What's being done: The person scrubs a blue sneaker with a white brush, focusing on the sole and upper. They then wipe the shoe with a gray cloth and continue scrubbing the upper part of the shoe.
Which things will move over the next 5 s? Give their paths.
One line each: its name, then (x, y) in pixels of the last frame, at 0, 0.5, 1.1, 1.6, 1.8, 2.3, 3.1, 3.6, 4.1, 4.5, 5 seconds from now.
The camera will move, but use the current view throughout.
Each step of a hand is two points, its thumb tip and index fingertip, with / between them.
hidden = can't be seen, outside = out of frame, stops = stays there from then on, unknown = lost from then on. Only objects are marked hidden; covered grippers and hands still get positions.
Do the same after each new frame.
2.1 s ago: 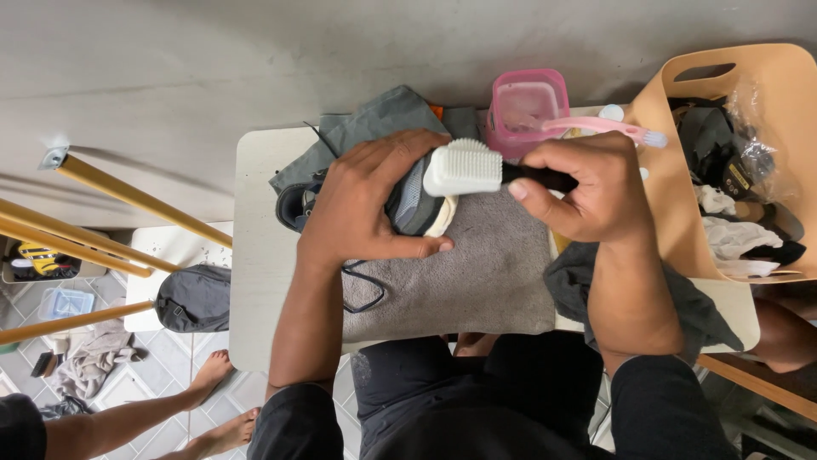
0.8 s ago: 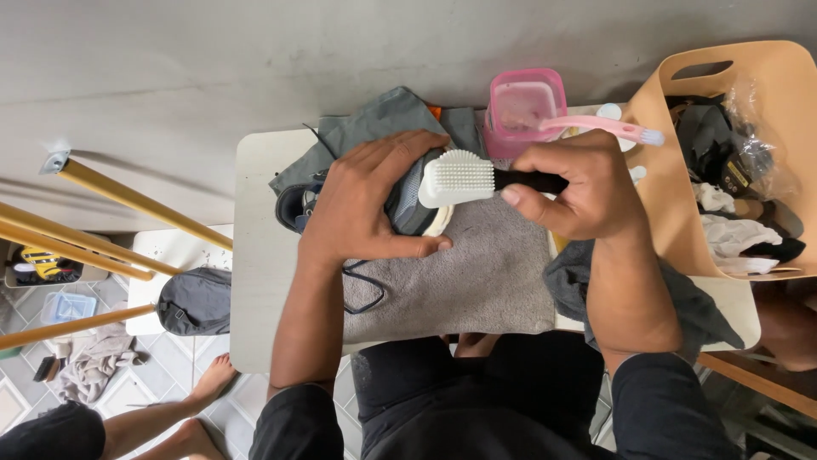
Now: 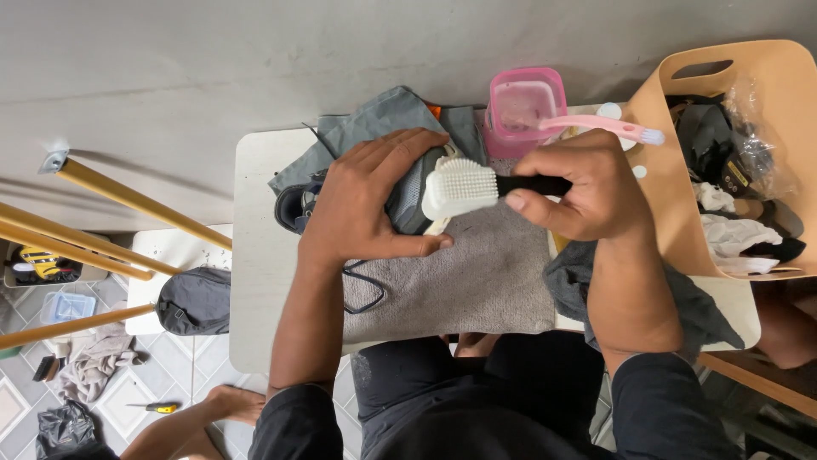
blue-gray sneaker with cream sole: (407, 198) (414, 197) (413, 196) (414, 194) (410, 191) (409, 185) (405, 188) (388, 183) (381, 184) (394, 184) (403, 187)
white brush with black handle: (489, 187) (493, 157) (497, 165) (499, 169) (495, 172) (488, 149) (487, 157) (485, 181) (478, 146) (484, 152) (495, 175)
left hand: (454, 245)/(442, 141) (455, 242)/(442, 136) (458, 239)/(447, 136) (459, 238)/(450, 137) (456, 245)/(449, 131) (451, 239)/(438, 126) (454, 238)/(439, 122) (441, 241)/(425, 126) (434, 240)/(415, 120) (448, 237)/(429, 122) (455, 243)/(440, 123)
right hand: (509, 193)/(522, 197) (514, 168)/(523, 170) (519, 174)/(529, 178) (521, 176)/(533, 182) (513, 177)/(524, 187) (509, 154)/(516, 170) (507, 164)/(519, 175) (499, 184)/(509, 189) (490, 156)/(495, 169) (496, 161)/(505, 172) (510, 179)/(521, 188)

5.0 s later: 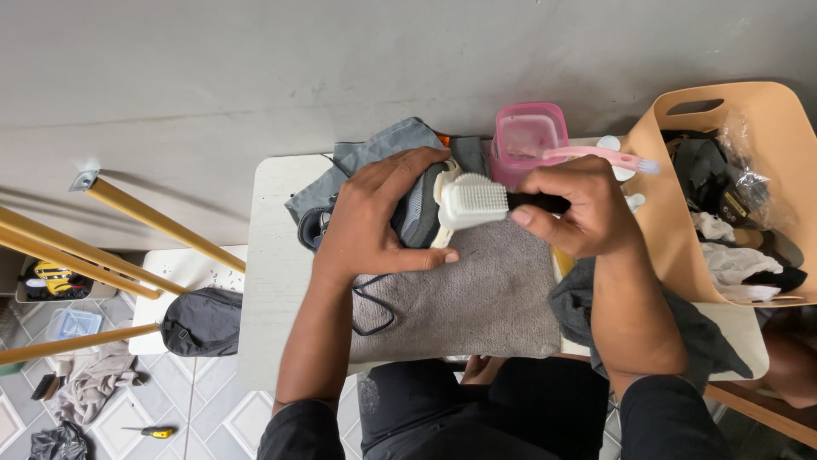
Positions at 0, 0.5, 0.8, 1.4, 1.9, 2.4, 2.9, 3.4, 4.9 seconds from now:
white brush with black handle: (500, 201) (503, 173) (504, 200) (505, 195) (507, 186) (505, 194) (493, 223) (509, 209) (493, 196)
left hand: (463, 264)/(449, 153) (469, 263)/(448, 156) (474, 268)/(460, 158) (479, 262)/(462, 155) (477, 259)/(458, 151) (467, 258)/(448, 151) (465, 250)/(435, 141) (468, 247)/(438, 140) (454, 258)/(441, 156)
right hand: (514, 204)/(525, 213) (515, 178)/(525, 189) (521, 202)/(536, 210) (524, 199)/(538, 208) (519, 191)/(535, 207) (518, 199)/(531, 208) (510, 221)/(525, 223) (524, 210)/(540, 214) (510, 201)/(520, 219)

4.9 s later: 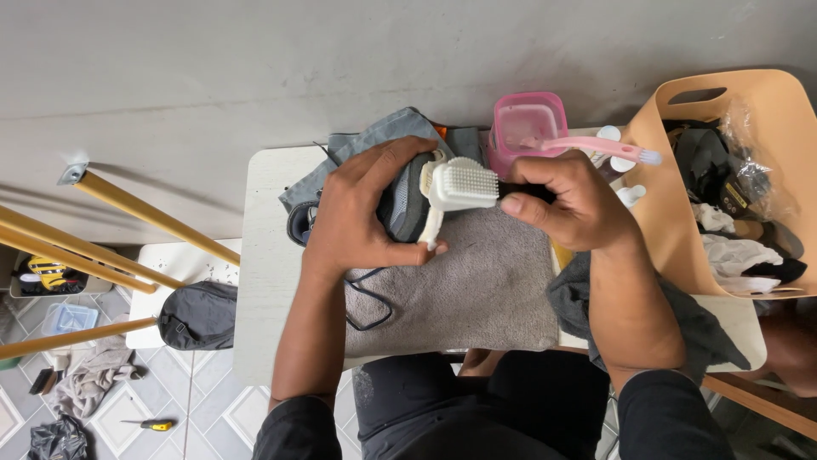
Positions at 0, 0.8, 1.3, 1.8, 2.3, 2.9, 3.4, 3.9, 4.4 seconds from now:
blue-gray sneaker with cream sole: (403, 199) (417, 206) (418, 202) (417, 205) (398, 206) (400, 212) (405, 185) (393, 178) (378, 176)
white brush with black handle: (490, 188) (495, 185) (497, 171) (497, 187) (537, 135) (467, 225) (559, 129) (535, 139) (540, 121)
left hand: (449, 252)/(436, 147) (464, 257)/(452, 150) (465, 249)/(445, 143) (467, 256)/(452, 149) (442, 261)/(424, 153) (446, 274)/(429, 156) (429, 234)/(395, 107) (367, 180)/(369, 95) (367, 221)/(357, 89)
right hand: (507, 194)/(517, 212) (511, 191)/(525, 208) (509, 177)/(524, 198) (512, 193)/(530, 210) (551, 158)/(551, 179) (479, 233)/(494, 244) (564, 147)/(593, 159) (549, 152)/(554, 156) (557, 133)/(557, 148)

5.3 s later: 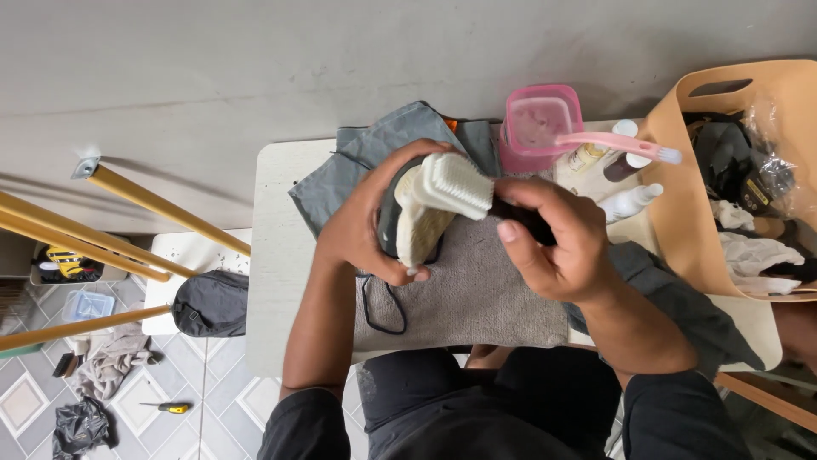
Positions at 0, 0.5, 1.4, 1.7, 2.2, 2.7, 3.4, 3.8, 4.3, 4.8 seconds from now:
blue-gray sneaker with cream sole: (411, 220) (420, 208) (415, 198) (413, 198) (410, 198) (413, 199) (409, 195) (419, 189) stops
white brush with black handle: (483, 198) (493, 181) (482, 172) (479, 194) (476, 203) (482, 198) (474, 190) (489, 155) (485, 147) (483, 151)
left hand: (426, 272)/(443, 151) (445, 259)/(444, 132) (448, 241)/(423, 106) (449, 243)/(421, 109) (450, 242)/(423, 107) (449, 242)/(421, 109) (444, 232)/(416, 102) stops
right hand: (509, 224)/(499, 190) (511, 202)/(511, 176) (498, 191)/(495, 172) (491, 207)/(491, 187) (487, 214)/(489, 194) (490, 213)/(492, 191) (489, 207)/(492, 191) (506, 171)/(503, 161) (501, 164)/(497, 155) (500, 174)/(494, 165)

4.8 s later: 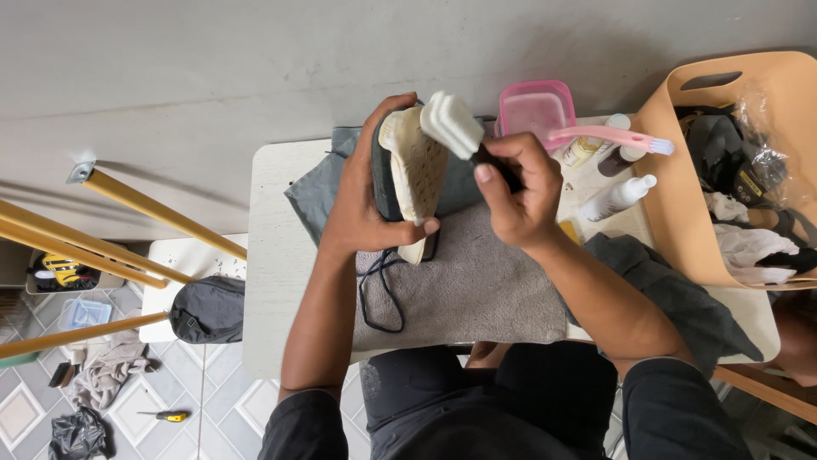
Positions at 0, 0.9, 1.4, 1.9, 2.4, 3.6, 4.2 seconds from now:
blue-gray sneaker with cream sole: (407, 178) (403, 184) (413, 195) (438, 197) (439, 207) (422, 167) (430, 189)
white brush with black handle: (471, 142) (463, 170) (475, 177) (509, 145) (507, 177) (581, 106) (562, 155)
left hand: (436, 223)/(400, 92) (441, 228)/(407, 94) (450, 238)/(424, 103) (469, 257)/(446, 121) (479, 256)/(452, 121) (469, 221)/(410, 87) (462, 237)/(413, 104)
right hand: (488, 163)/(482, 156) (480, 189)/(479, 181) (497, 192)/(493, 182) (530, 164)/(527, 150) (523, 186)/(525, 171) (594, 139)/(599, 103) (602, 277)/(617, 236)

